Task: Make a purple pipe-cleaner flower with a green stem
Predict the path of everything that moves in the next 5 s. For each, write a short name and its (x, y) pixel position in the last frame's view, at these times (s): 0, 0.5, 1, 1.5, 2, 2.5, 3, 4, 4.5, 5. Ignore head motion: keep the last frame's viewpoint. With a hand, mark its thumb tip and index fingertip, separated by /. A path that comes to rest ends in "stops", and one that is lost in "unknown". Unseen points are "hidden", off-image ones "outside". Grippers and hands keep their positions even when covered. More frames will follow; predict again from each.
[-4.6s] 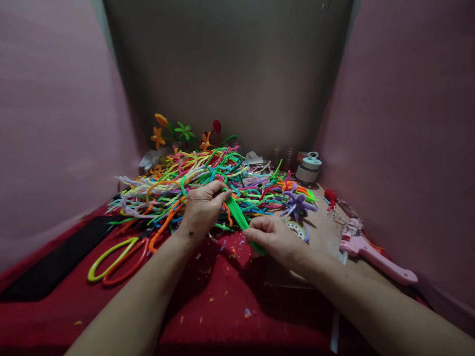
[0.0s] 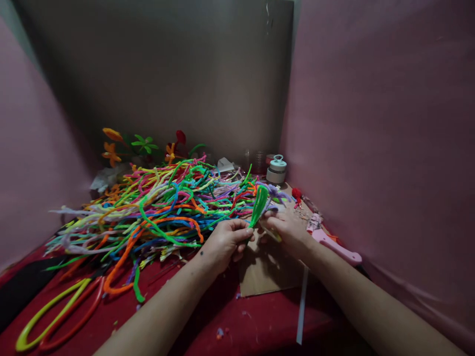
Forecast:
green pipe-cleaner leaf: (259, 205) (259, 201) (249, 195) (252, 204) (253, 207) (253, 204) (258, 206) (249, 200) (248, 196) (246, 195)
purple pipe-cleaner flower: (273, 196) (275, 190) (269, 188) (270, 191) (270, 192) (271, 194) (274, 196) (260, 184) stops
yellowish tape roll: (272, 233) (264, 237) (270, 241) (270, 243) (269, 245) (265, 246) (267, 248) (276, 242) (273, 241) (266, 235)
left hand: (256, 229)/(252, 233) (258, 229)/(254, 236) (254, 223)/(253, 231) (261, 230)/(259, 239) (259, 231)/(262, 244) (257, 235)/(261, 247) (253, 230)/(259, 243) (247, 222)/(247, 234) (244, 221)/(245, 233) (242, 219)/(242, 233)
right hand: (261, 224)/(255, 224) (258, 216)/(254, 215) (259, 217)/(261, 215) (258, 223)/(261, 214) (257, 226)/(262, 215) (256, 224)/(261, 216) (251, 231)/(251, 227) (265, 221)/(258, 224) (260, 223)/(255, 226) (262, 229)/(254, 223)

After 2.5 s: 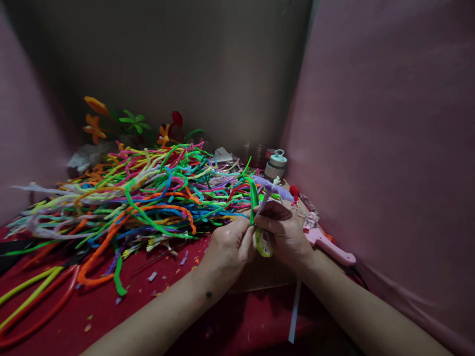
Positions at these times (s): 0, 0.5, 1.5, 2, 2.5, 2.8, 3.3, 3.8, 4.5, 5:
green pipe-cleaner leaf: (254, 197) (259, 200) (249, 192) (249, 188) (246, 187) (246, 187) (252, 192) (250, 191) (264, 204) (282, 225)
purple pipe-cleaner flower: (272, 189) (276, 190) (262, 176) (263, 177) (261, 176) (264, 177) (272, 183) (271, 183) (267, 180) (284, 198)
yellowish tape roll: (263, 242) (265, 244) (276, 239) (271, 237) (264, 231) (261, 231) (261, 245) hidden hidden (281, 256)
left hand: (255, 231)/(258, 243) (251, 225)/(257, 238) (245, 215)/(245, 228) (243, 214)/(243, 227) (240, 212)/(240, 227) (239, 214)/(239, 229) (239, 217)/(239, 225) (241, 217)/(239, 231) (254, 227)/(253, 241) (256, 248)/(252, 265)
right hand: (256, 219)/(261, 210) (249, 225)/(250, 221) (265, 216)/(258, 219) (259, 218)/(254, 221) (261, 224)/(253, 218) (254, 229)/(249, 220) (252, 230)/(255, 231) (250, 224)/(248, 217) (253, 222)/(251, 218) (258, 242)/(257, 241)

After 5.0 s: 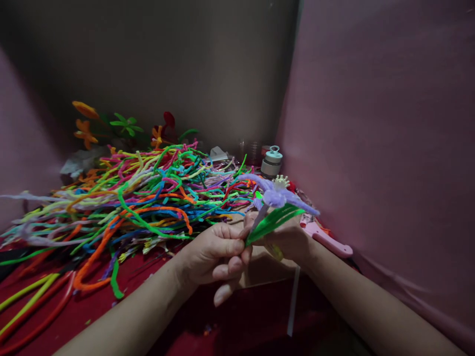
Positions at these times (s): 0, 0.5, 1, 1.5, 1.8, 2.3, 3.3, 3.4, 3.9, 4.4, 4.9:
green pipe-cleaner leaf: (275, 221) (280, 208) (274, 195) (207, 153) (201, 165) (201, 167) (199, 181) (198, 180) (210, 179) (218, 173) (202, 168)
purple pipe-cleaner flower: (276, 194) (277, 182) (266, 172) (201, 127) (214, 157) (216, 158) (205, 155) (204, 155) (203, 156) (211, 158) (220, 160)
yellowish tape roll: (275, 251) (272, 249) (267, 243) (224, 223) (218, 223) (219, 226) (217, 224) (219, 222) (216, 230) (214, 225) (216, 231)
left hand: (248, 244)/(245, 262) (248, 229)/(249, 235) (242, 219)/(241, 236) (190, 208)/(192, 223) (201, 203)/(206, 215) (200, 204)/(199, 215) (201, 204)/(196, 220) (200, 205)/(195, 221) (194, 216)/(197, 229) (202, 208)/(205, 214) (197, 212)/(198, 225)
right hand: (251, 239)/(250, 238) (249, 226)/(249, 226) (244, 215)/(243, 213) (192, 200)/(190, 199) (197, 198)/(200, 197) (196, 202)/(196, 201) (198, 204)/(200, 199) (200, 202)/(204, 199) (198, 211)/(199, 205) (199, 203)/(199, 201) (199, 211)/(197, 209)

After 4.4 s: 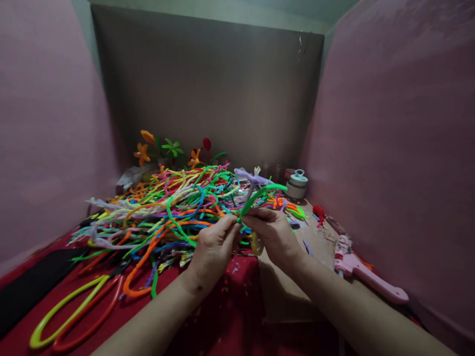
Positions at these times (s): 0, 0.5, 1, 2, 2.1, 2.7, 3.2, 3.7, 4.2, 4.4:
green pipe-cleaner leaf: (260, 193) (250, 188) (246, 191) (259, 191) (258, 189) (251, 187) (249, 187) (249, 196) (258, 194) (258, 191)
purple pipe-cleaner flower: (254, 179) (267, 182) (257, 178) (251, 176) (250, 175) (263, 183) (266, 179) (259, 181) (257, 174) (251, 177)
left hand: (244, 225)/(245, 231) (244, 228)/(245, 240) (243, 223)/(244, 232) (243, 223)/(242, 231) (244, 222)/(242, 231) (246, 226)/(246, 229) (242, 223)/(241, 234) (245, 225)/(243, 239) (245, 228)/(246, 241) (243, 228)/(243, 237)

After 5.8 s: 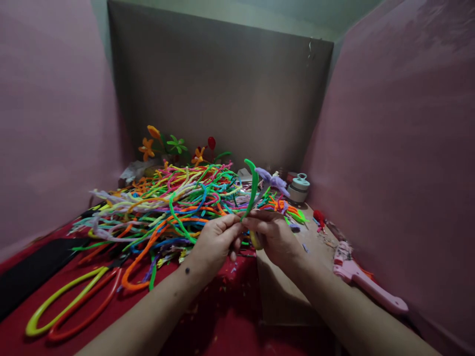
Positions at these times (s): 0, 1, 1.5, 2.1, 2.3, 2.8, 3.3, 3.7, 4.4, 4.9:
green pipe-cleaner leaf: (254, 182) (253, 193) (264, 194) (264, 184) (266, 185) (259, 185) (253, 180) (251, 186) (262, 188) (265, 186)
purple pipe-cleaner flower: (271, 180) (262, 175) (264, 173) (258, 169) (262, 170) (271, 178) (272, 175) (265, 173) (265, 169) (260, 166)

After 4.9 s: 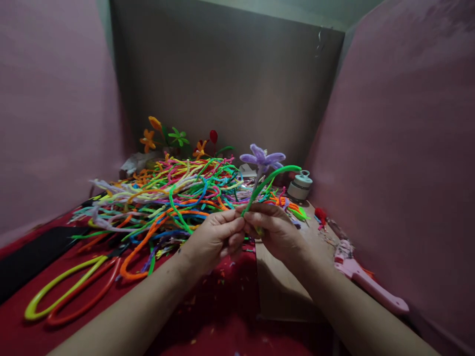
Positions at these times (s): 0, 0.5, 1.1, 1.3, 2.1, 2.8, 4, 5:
green pipe-cleaner leaf: (267, 181) (269, 189) (263, 172) (267, 173) (265, 173) (260, 179) (249, 188) (234, 182)
purple pipe-cleaner flower: (262, 159) (268, 173) (281, 169) (292, 172) (286, 171) (277, 157) (241, 173) (252, 177)
left hand: (246, 217)/(245, 229) (244, 224)/(246, 230) (245, 224)/(250, 224) (245, 228)/(249, 235) (246, 225)/(248, 234) (247, 217)/(245, 226) (247, 219)/(241, 220) (244, 224)/(239, 226)
right hand: (247, 219)/(243, 212) (244, 217)/(242, 221) (248, 219)/(242, 213) (252, 224)/(242, 218) (249, 219)/(244, 217) (249, 213)/(242, 209) (233, 228)/(232, 232) (233, 235)/(227, 240)

